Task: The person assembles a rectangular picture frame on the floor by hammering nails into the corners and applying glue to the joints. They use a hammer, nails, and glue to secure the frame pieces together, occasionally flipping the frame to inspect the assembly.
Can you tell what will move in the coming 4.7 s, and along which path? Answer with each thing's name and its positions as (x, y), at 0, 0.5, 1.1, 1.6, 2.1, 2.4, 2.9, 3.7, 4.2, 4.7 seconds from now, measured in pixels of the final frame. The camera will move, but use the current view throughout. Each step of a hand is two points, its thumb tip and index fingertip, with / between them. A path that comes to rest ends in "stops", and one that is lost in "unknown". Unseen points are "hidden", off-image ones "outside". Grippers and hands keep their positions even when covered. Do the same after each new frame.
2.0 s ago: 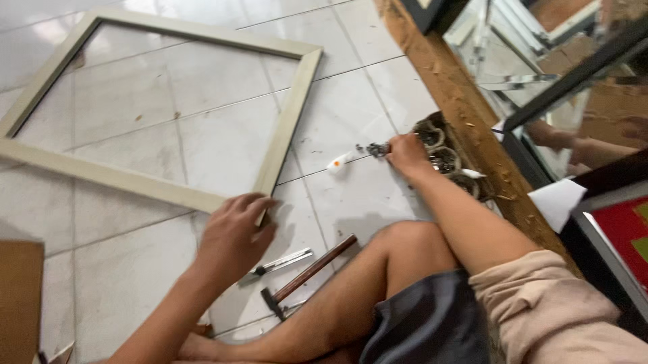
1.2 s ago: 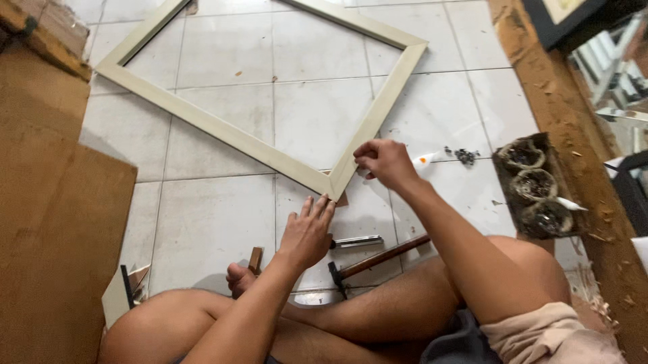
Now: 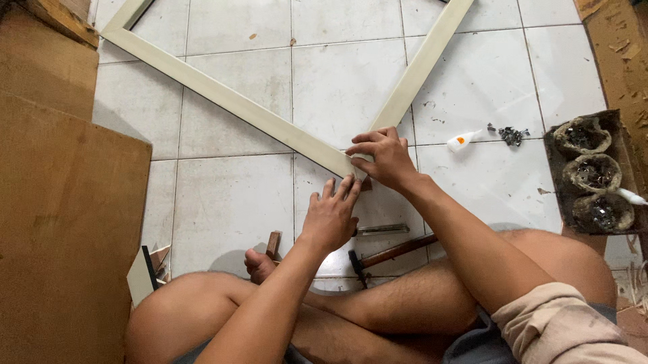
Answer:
wooden-handled hammer: (395, 252) (395, 252) (395, 252) (395, 252) (395, 252) (395, 252) (383, 196) (374, 169) stops
left hand: (353, 221)/(359, 181) (358, 218)/(359, 183) (357, 219)/(359, 183) (355, 219)/(359, 184) (353, 218)/(358, 182) (348, 206)/(344, 181) (335, 207)/(328, 186) (366, 221)/(361, 186) stops
right hand: (354, 161)/(351, 153) (353, 140)/(346, 135) (361, 159)/(359, 154) (354, 158)/(354, 154) (362, 149)/(362, 139) (374, 257)/(375, 242) (380, 225)/(388, 210) (370, 179)/(357, 147) (368, 185)/(353, 158) (369, 183)/(358, 150)

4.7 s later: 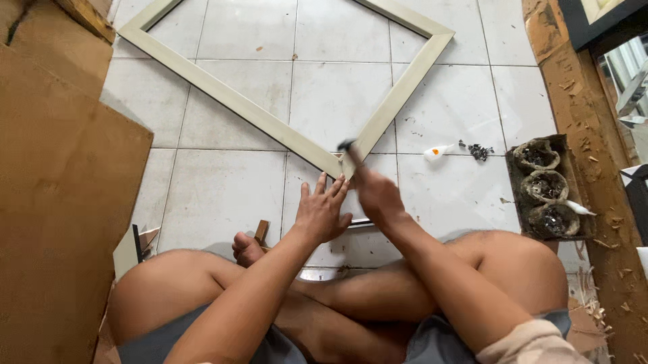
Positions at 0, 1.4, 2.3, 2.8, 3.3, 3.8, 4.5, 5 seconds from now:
wooden-handled hammer: (360, 170) (361, 178) (345, 187) (349, 190) (348, 187) (361, 172) (359, 170) (353, 173)
left hand: (350, 215)/(347, 182) (344, 214)/(347, 183) (341, 220)/(340, 202) (340, 224)/(341, 196) (336, 216)/(343, 195) (338, 219)/(344, 181) stops
right hand: (356, 173)/(348, 145) (357, 180)/(349, 159) (352, 168)/(356, 159) (352, 176)/(374, 167) (343, 169)/(359, 156) (358, 176)/(348, 150) (352, 175)/(347, 145) (346, 181)/(343, 148)

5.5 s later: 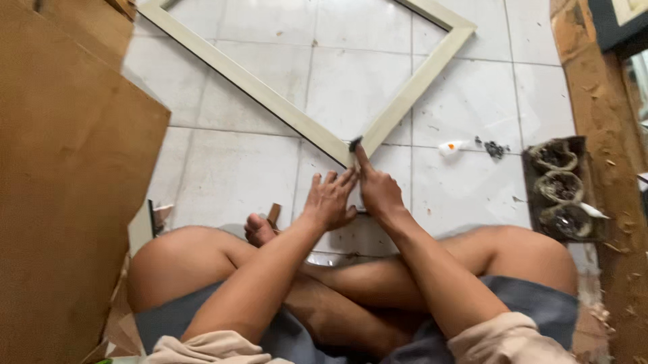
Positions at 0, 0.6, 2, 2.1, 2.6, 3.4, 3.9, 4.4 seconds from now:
wooden-handled hammer: (367, 169) (372, 173) (436, 210) stops
small metal nail: hidden hidden hidden hidden (481, 141) (361, 149) stops
left hand: (351, 209)/(358, 172) (354, 212)/(361, 174) (375, 180)/(371, 170) (375, 179)/(370, 174) (358, 179)/(351, 170) (357, 191)/(361, 173) (357, 190)/(361, 172) (360, 201)/(363, 177)
right hand: (361, 173)/(355, 146) (368, 173)/(362, 148) (493, 137)/(488, 134) (497, 138)/(493, 135) (491, 139)/(492, 139) (365, 151)/(364, 149) (359, 156)/(359, 153) (405, 190)/(401, 179)

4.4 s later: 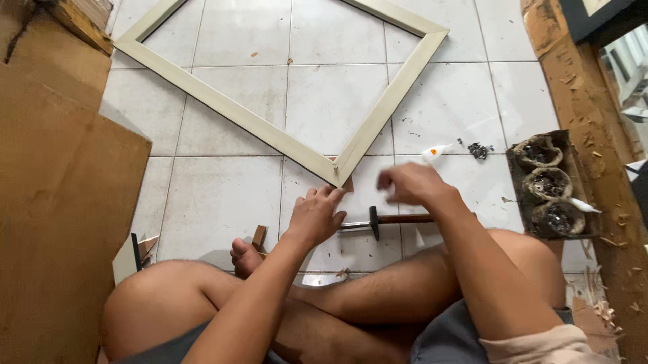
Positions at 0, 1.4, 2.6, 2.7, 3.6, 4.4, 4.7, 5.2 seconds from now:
wooden-handled hammer: (413, 218) (369, 175) (385, 230) stops
small plywood piece: (346, 186) (346, 186) (341, 190) (340, 190) (609, 260) hidden hidden outside
long plywood strip: hidden hidden hidden hidden hidden (608, 346) (620, 363) outside
left hand: (343, 215)/(344, 191) (340, 213)/(341, 183) (328, 177)/(332, 151) (327, 173)/(330, 148) (533, 226)/(556, 186) (636, 313)/(619, 283) (640, 313)/(619, 281) outside/(624, 283)
right hand: (387, 200)/(382, 189) (365, 175)/(361, 159) (350, 206)/(350, 195) (345, 202)/(347, 186) outside (585, 363)/(579, 360) outside outside

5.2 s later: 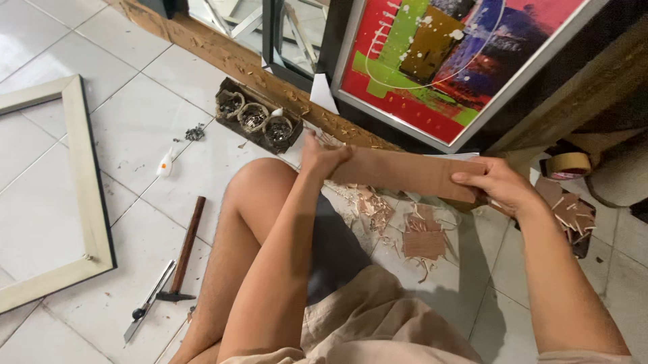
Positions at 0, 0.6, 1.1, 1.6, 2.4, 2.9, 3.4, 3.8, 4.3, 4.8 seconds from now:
cream picture frame: (15, 192) (15, 192) (15, 192) (15, 192) (15, 192) (15, 192) outside outside outside outside
long plywood strip: (403, 172) (394, 177) (374, 174) (388, 181) (77, 234) (112, 271) (103, 273) (73, 261) (59, 263) (46, 280)
short plywood offcut: hidden hidden (422, 215) (449, 235) hidden hidden hidden hidden hidden hidden
left hand: (354, 147)/(314, 132) (359, 165)/(348, 159) (365, 172)/(355, 169) (370, 181)/(372, 165) (27, 266)/(29, 271) (85, 299)/(78, 300) (73, 288)/(64, 255) (66, 293)/(68, 259) (65, 291)/(69, 259) (103, 298)/(93, 288)
right hand: (455, 177)/(453, 171) (437, 204)/(446, 201) (436, 207)/(439, 204) (473, 213)/(471, 217) (145, 194)/(143, 163) (170, 252)/(135, 221) (159, 250)/(125, 239) (126, 243)/(97, 228) (116, 243)/(91, 227) (185, 267)/(168, 262)

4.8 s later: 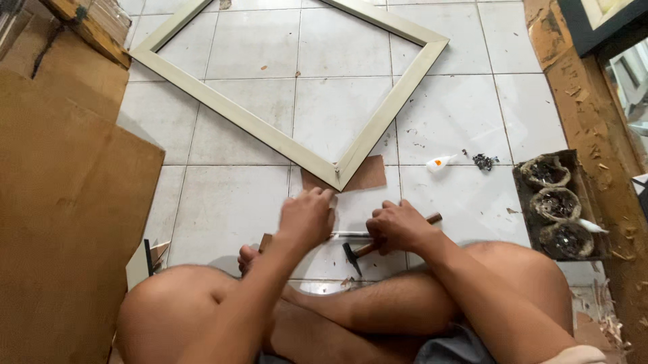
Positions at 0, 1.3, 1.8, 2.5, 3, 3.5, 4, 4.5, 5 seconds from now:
wooden-handled hammer: (389, 239) (357, 172) (384, 164) (373, 177) (355, 187) (359, 173) (354, 187) stops
left hand: (332, 215)/(331, 200) (335, 218)/(340, 191) (348, 222)/(324, 191) (354, 225)/(341, 188) (348, 223)/(341, 188) stops
right hand: (384, 252)/(378, 235) (354, 180)/(343, 151) (382, 170)/(384, 148) (375, 185)/(365, 156) (354, 195)/(343, 171) (356, 183)/(346, 153) (352, 195)/(340, 171) (351, 200)/(339, 173) (353, 195)/(343, 171)

